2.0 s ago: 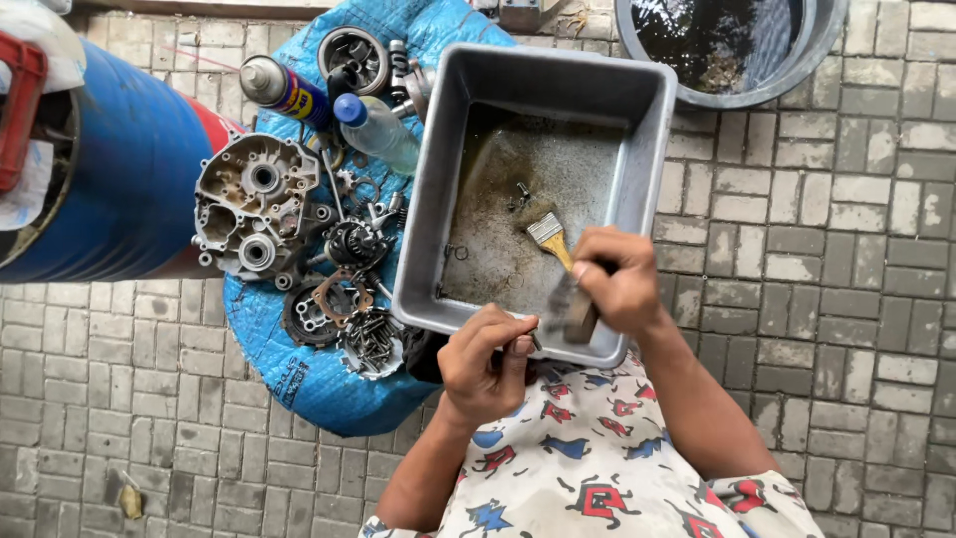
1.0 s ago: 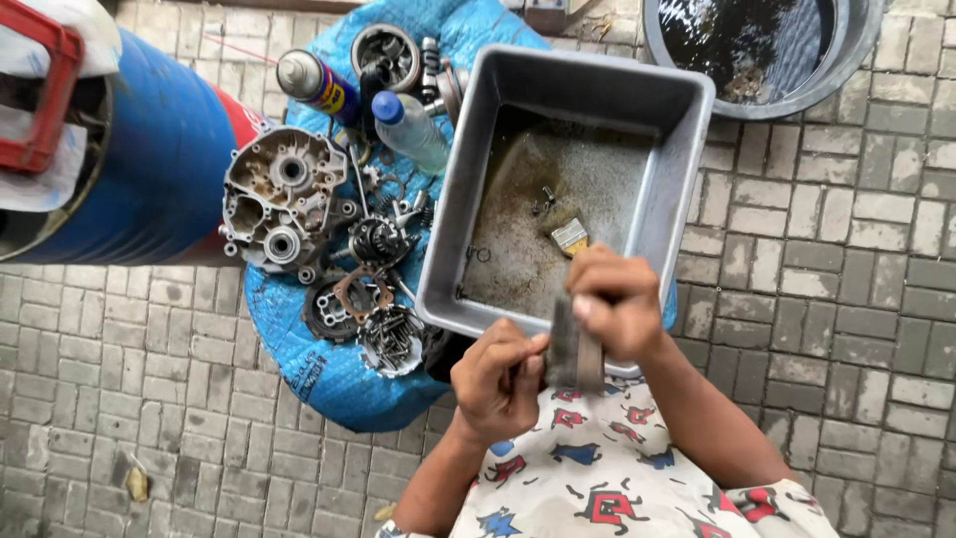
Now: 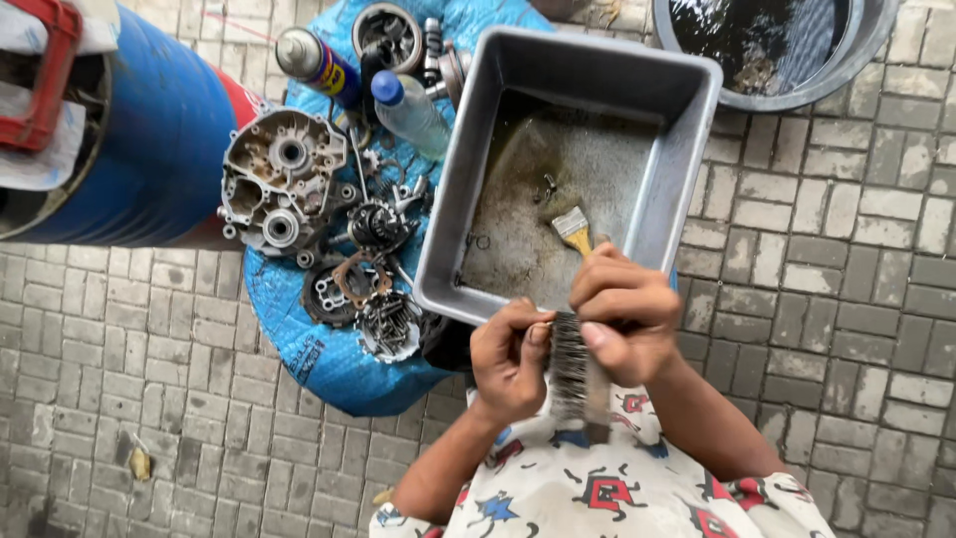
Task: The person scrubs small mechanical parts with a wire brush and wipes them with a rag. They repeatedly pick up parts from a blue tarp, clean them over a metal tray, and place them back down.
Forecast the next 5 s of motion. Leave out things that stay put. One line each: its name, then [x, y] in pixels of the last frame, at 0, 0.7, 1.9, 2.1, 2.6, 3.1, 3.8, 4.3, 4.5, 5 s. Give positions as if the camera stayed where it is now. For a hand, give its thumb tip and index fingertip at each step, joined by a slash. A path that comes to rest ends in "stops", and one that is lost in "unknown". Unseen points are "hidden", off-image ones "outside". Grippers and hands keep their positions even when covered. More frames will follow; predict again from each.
wooden wire brush: [584, 356] [591, 353] [637, 328] [631, 307] [648, 369] [644, 286] [692, 297] [661, 253] [554, 300] [552, 312]
small metal bolt: [547, 320] [553, 320] [581, 328] [582, 328] [598, 329] [583, 337] [569, 328] [436, 332] [426, 344] [374, 334]
left hand: [538, 324]/[555, 316] [545, 321]/[558, 322] [569, 319]/[571, 341] [575, 320]/[572, 337] [590, 322]/[588, 339] [578, 330]/[571, 345] [563, 319]/[562, 332] [420, 328]/[433, 324] [412, 344]/[417, 339] [370, 344]/[370, 328]
right hand: [578, 327]/[586, 336] [587, 329]/[590, 332] [642, 308]/[644, 309] [643, 278]/[638, 283] [650, 374]/[654, 363] [651, 260]/[654, 267] [706, 271]/[701, 278] [553, 258]/[580, 261] [559, 294]/[565, 283] [566, 313]/[570, 295]

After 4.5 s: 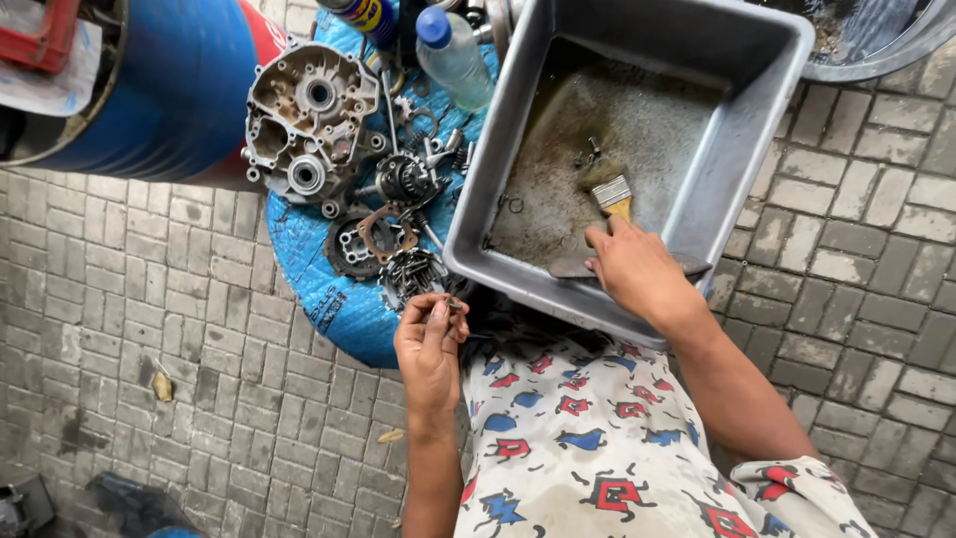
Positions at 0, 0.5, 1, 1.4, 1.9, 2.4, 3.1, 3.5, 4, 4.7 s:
wooden wire brush: [586, 269] [581, 282] [601, 298] stops
dark gray rag: [515, 321] [515, 321] [515, 321] [433, 344] [223, 332] [258, 393] [268, 370] [266, 364] [291, 358] [330, 357]
small metal bolt: [453, 305] [402, 290] [376, 296] [350, 308] hidden hidden hidden hidden hidden hidden
left hand: [439, 304]/[444, 298] [398, 300]/[397, 284] [368, 299]/[373, 283] [341, 304]/[350, 297] [298, 357]/[311, 352] [266, 371]/[271, 336] [289, 345]/[301, 333] [290, 339]/[278, 331] [295, 317]/[308, 317] [340, 317]/[350, 317]
right hand: [592, 264]/[599, 253] [599, 284]/[603, 266] [483, 339]/[492, 313] [469, 350]/[476, 340] [317, 357]/[320, 333] [331, 353]/[339, 330] [333, 318]/[335, 336] [342, 307]/[338, 325] [381, 302]/[375, 286] [399, 274]/[389, 305]

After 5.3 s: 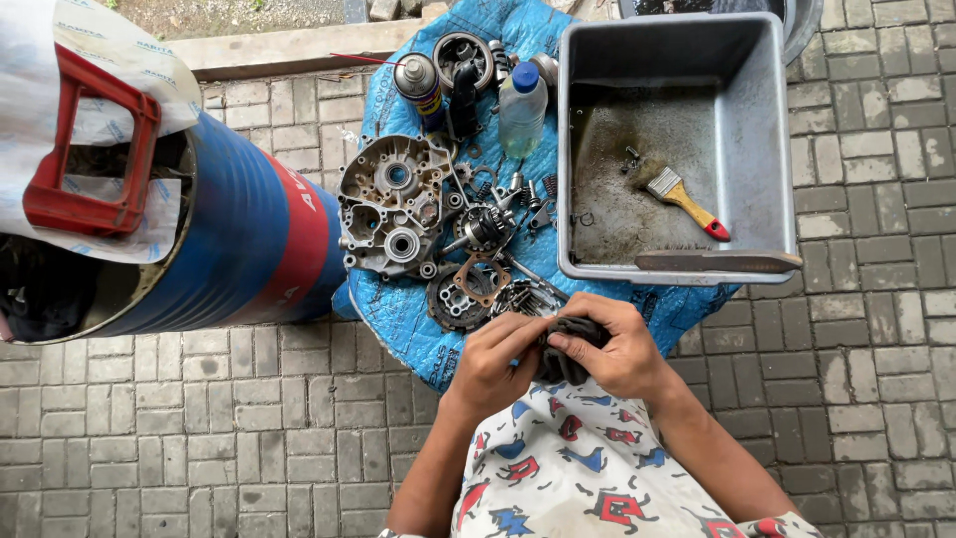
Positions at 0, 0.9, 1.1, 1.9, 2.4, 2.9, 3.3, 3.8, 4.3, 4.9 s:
wooden wire brush: [715, 262] [715, 262] [715, 262] [715, 262] [715, 262] [715, 262] [715, 262] [706, 255] [647, 181] [593, 113]
dark gray rag: [568, 348] [564, 301] [602, 279] [647, 343] [581, 505] [722, 450] [616, 313] [673, 292] stops
left hand: [542, 334]/[556, 322] [543, 304]/[541, 313] [490, 298]/[500, 316] [520, 326]/[511, 316] [520, 357]/[518, 337] [539, 342]/[537, 322] [617, 282]/[622, 267] [648, 165]/[643, 159] [613, 173]/[614, 174] [650, 176]/[657, 176]
right hand: [550, 332]/[554, 332] [558, 301]/[570, 297] [630, 257]/[621, 268] [692, 340]/[678, 355] outside outside/[765, 503] [630, 337]/[619, 302] [727, 239]/[721, 221] [781, 190]/[749, 175] [626, 119]/[614, 97]

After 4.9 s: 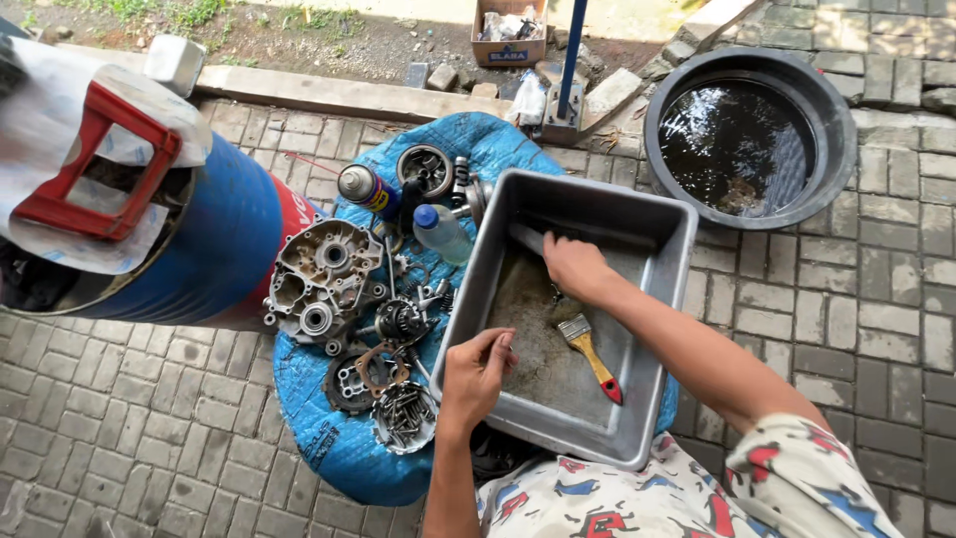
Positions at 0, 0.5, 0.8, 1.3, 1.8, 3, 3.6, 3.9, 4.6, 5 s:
wooden wire brush: [535, 242] [539, 269] [541, 300] [604, 346] [609, 394] [627, 403] [623, 414] [620, 405] [612, 410] [600, 390]
small metal bolt: hidden [506, 342] [495, 343] [552, 363] [564, 373] [566, 387] [561, 385] [566, 388] [576, 393] [568, 387]
left hand: [504, 337]/[517, 336] [497, 344]/[505, 331] [494, 353]/[493, 343] [553, 371]/[546, 366] [564, 375]/[562, 374] [559, 385]/[562, 385] [558, 381]/[556, 381] [561, 387]/[560, 388] [575, 390]/[574, 390] [567, 394]/[561, 392]
right hand: [555, 259]/[551, 236] [554, 292]/[555, 273] [559, 321]/[552, 302] [621, 305]/[590, 333] [608, 339]/[605, 361] [626, 344]/[623, 367] [630, 352]/[625, 375] [622, 347]/[615, 370] [605, 361]/[604, 382] [604, 348]/[601, 368]

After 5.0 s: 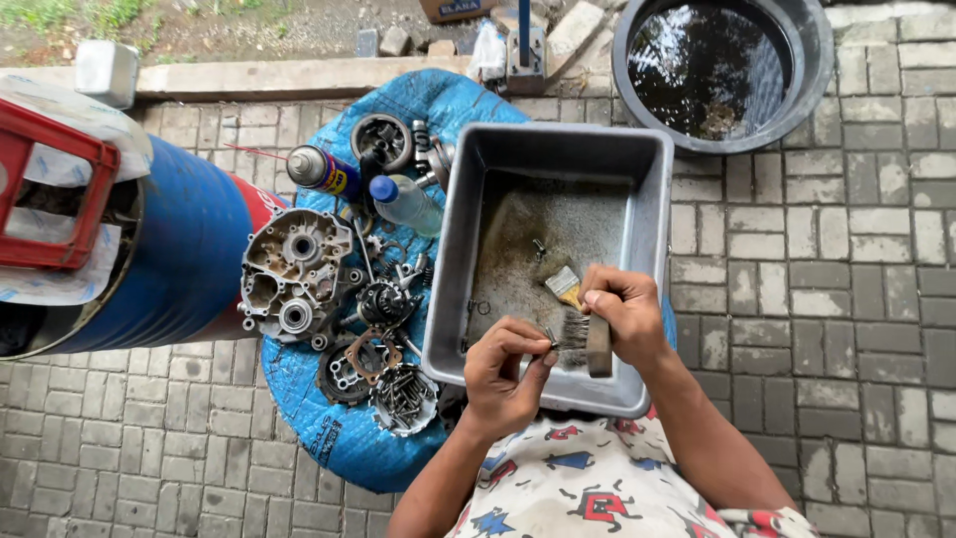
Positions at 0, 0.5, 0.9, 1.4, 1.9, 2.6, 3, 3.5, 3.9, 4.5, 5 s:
wooden wire brush: [592, 338] [595, 317] [596, 313] [630, 321] [624, 324] [608, 335] [612, 364] [582, 327] [614, 322] [664, 376] [643, 370]
small metal bolt: [553, 342] [547, 333] [539, 325] [528, 317] [537, 331] [550, 348] [546, 342] [543, 364] [568, 394] [601, 365] [602, 378]
left hand: [553, 349]/[546, 348] [542, 336]/[537, 334] [540, 335]/[534, 329] [533, 332]/[532, 308] [538, 332]/[537, 330] [541, 345]/[553, 348] [537, 338]/[547, 341] [534, 360]/[545, 365] [556, 379]/[567, 382] [589, 359]/[601, 367] [591, 374]/[603, 382]
right hand: [587, 294]/[588, 316] [600, 274]/[601, 300] [602, 272]/[600, 296] [615, 285]/[612, 308] [612, 283]/[609, 305] [602, 288]/[605, 312] [589, 308]/[596, 327] [586, 283]/[587, 307] [605, 284]/[609, 305] [635, 322]/[639, 345] [619, 321]/[618, 341]

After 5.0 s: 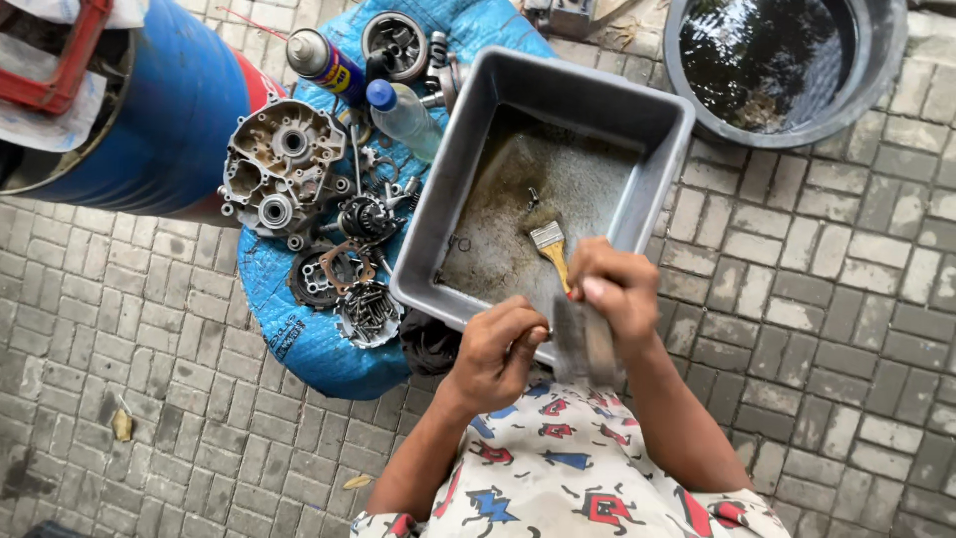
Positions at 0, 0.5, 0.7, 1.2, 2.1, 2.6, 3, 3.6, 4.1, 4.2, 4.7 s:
wooden wire brush: [590, 335] [551, 309] [540, 358] [494, 322] [501, 304] [484, 359] [489, 375] [494, 338] [498, 323] [497, 358] [478, 376]
small metal bolt: [548, 333] [516, 365] [481, 340] [439, 336] [428, 356] [435, 325] [438, 332] [443, 357] [443, 341] [446, 335] [446, 347]
left hand: [538, 327]/[549, 338] [506, 356]/[511, 379] [467, 333]/[476, 357] [423, 328]/[437, 353] [414, 346]/[425, 364] [419, 315]/[431, 339] [422, 322]/[434, 348] [429, 355]/[439, 368] [426, 334]/[442, 354] [430, 326]/[444, 349] [431, 339]/[445, 359]
right hand: [579, 283]/[576, 304] [558, 271]/[556, 291] [523, 304]/[524, 321] [491, 279]/[500, 298] [508, 268]/[507, 284] [477, 313]/[485, 327] [480, 326]/[488, 334] [492, 290]/[496, 309] [501, 281]/[507, 298] [494, 308]/[503, 324] [479, 326]/[485, 341]

